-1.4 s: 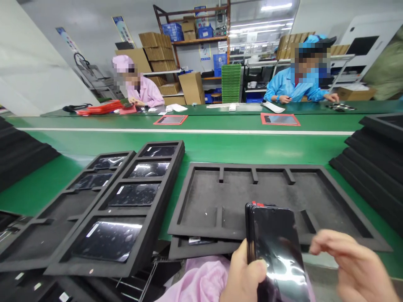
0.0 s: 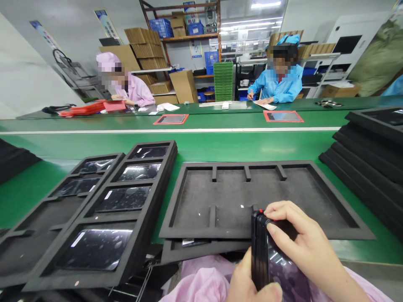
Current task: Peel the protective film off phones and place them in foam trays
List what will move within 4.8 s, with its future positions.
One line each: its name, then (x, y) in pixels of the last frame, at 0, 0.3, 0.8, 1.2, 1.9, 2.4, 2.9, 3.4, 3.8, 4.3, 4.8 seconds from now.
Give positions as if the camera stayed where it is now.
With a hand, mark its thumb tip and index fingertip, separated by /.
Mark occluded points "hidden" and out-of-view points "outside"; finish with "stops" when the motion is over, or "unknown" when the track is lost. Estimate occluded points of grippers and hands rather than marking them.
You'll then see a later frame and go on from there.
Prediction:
black phone with screen film: (286, 264) (286, 264) (284, 263) (288, 259) (293, 262) (294, 263) (296, 264) stops
left hand: (281, 286)/(280, 256) (284, 284)/(280, 252) (282, 280)/(279, 242) (284, 282)/(285, 246) (290, 286)/(289, 249) (292, 290)/(287, 256) (293, 296)/(284, 257) (292, 295)/(283, 266) (294, 298)/(288, 267) (290, 298)/(286, 269) (287, 298)/(284, 267)
right hand: (273, 220)/(270, 225) (271, 220)/(270, 226) (270, 215)/(269, 224) (287, 219)/(271, 225) (292, 229)/(275, 230) (291, 229)/(276, 233) (293, 226)/(278, 231) (296, 229)/(279, 231) (297, 232)/(282, 235) (298, 233)/(281, 231) (295, 227)/(281, 229)

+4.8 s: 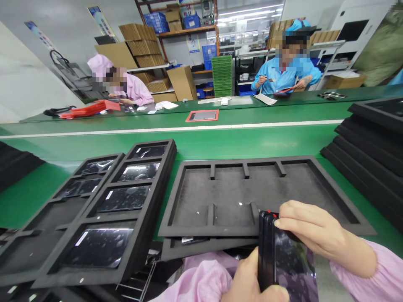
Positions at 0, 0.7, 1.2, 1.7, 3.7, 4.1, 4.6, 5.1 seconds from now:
black phone with screen film: (294, 263) (296, 266) (295, 265) (279, 260) (316, 199) stops
black phone with screen film: hidden hidden hidden hidden (271, 259) (258, 256) (248, 241) (251, 243)
left hand: (283, 295)/(282, 263) (287, 297)/(283, 267) (288, 296)/(287, 264) (271, 278)/(271, 249) (262, 247)/(265, 234) (243, 222)/(251, 214) (232, 212)/(240, 210) unknown
right hand: (290, 226)/(276, 228) (295, 235)/(278, 234) (293, 225)/(279, 228) (314, 226)/(321, 234) outside/(272, 300) (263, 207)/(268, 219) (258, 211)/(264, 213) (255, 222)/(254, 208)

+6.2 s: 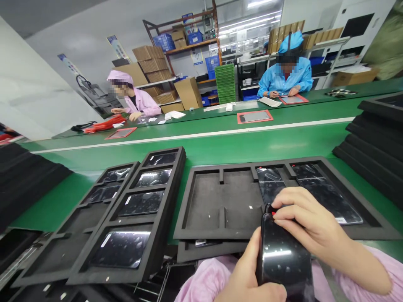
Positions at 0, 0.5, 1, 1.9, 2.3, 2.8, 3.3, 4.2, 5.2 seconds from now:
black phone with screen film: (285, 258) (282, 256) (270, 260) (275, 261) (271, 271) (276, 248) (253, 241) (231, 201) (231, 201)
black phone with screen film: hidden hidden hidden hidden hidden hidden (222, 212) (255, 261) (253, 248)
left hand: (290, 294)/(271, 224) (285, 286)/(274, 224) (258, 230)/(265, 222) (253, 221)/(260, 209) (252, 220)/(259, 219) (252, 214)/(257, 205) (231, 216)/(219, 197) (252, 287)/(256, 226) (252, 262)/(254, 237)
right hand: (280, 213)/(276, 220) (295, 269)/(298, 282) (292, 276)/(275, 281) (268, 209)/(266, 211) (259, 213)/(260, 220) (265, 202)/(264, 205) (261, 222)/(274, 228) (252, 204)/(248, 208) (268, 233)/(266, 238)

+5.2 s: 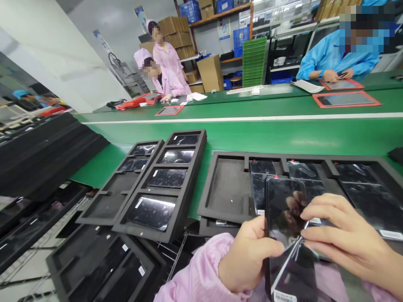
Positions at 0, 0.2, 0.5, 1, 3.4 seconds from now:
black phone with screen film: (375, 210) (375, 210) (375, 210) (375, 210) (367, 210)
black phone with screen film: (311, 194) (311, 194) (311, 194) (311, 194) (311, 206)
black phone with screen film: (261, 191) (261, 191) (261, 191) (261, 191) (263, 202)
black phone with screen film: (290, 243) (291, 242) (284, 237) (268, 235) (227, 198)
black foam tray: (302, 201) (302, 201) (302, 201) (302, 201) (291, 207)
left hand: (290, 257)/(293, 232) (285, 235)/(287, 221) (267, 216)/(276, 208) (248, 205)/(251, 201) (215, 194)/(208, 183)
right hand: (310, 232)/(304, 236) (305, 214)/(308, 221) (285, 202)/(293, 210) (299, 272)/(289, 262) outside/(394, 237)

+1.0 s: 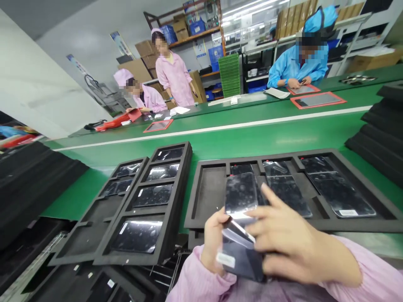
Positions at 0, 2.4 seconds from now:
black phone with screen film: (341, 194) (332, 195)
black phone with screen film: (243, 185) (249, 202)
black phone with screen film: (242, 233) (213, 206)
black foam tray: (280, 192) (270, 204)
left hand: (226, 209)/(229, 204) (202, 204)/(196, 194)
right hand: (262, 260)/(260, 254) (375, 208)/(356, 215)

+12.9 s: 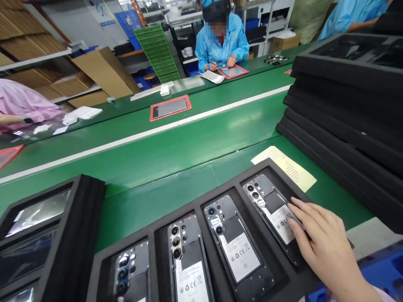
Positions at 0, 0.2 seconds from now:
black foam tray of face-down phones: (211, 247) (207, 262)
right hand: (292, 219)/(286, 206) (280, 210)/(280, 197)

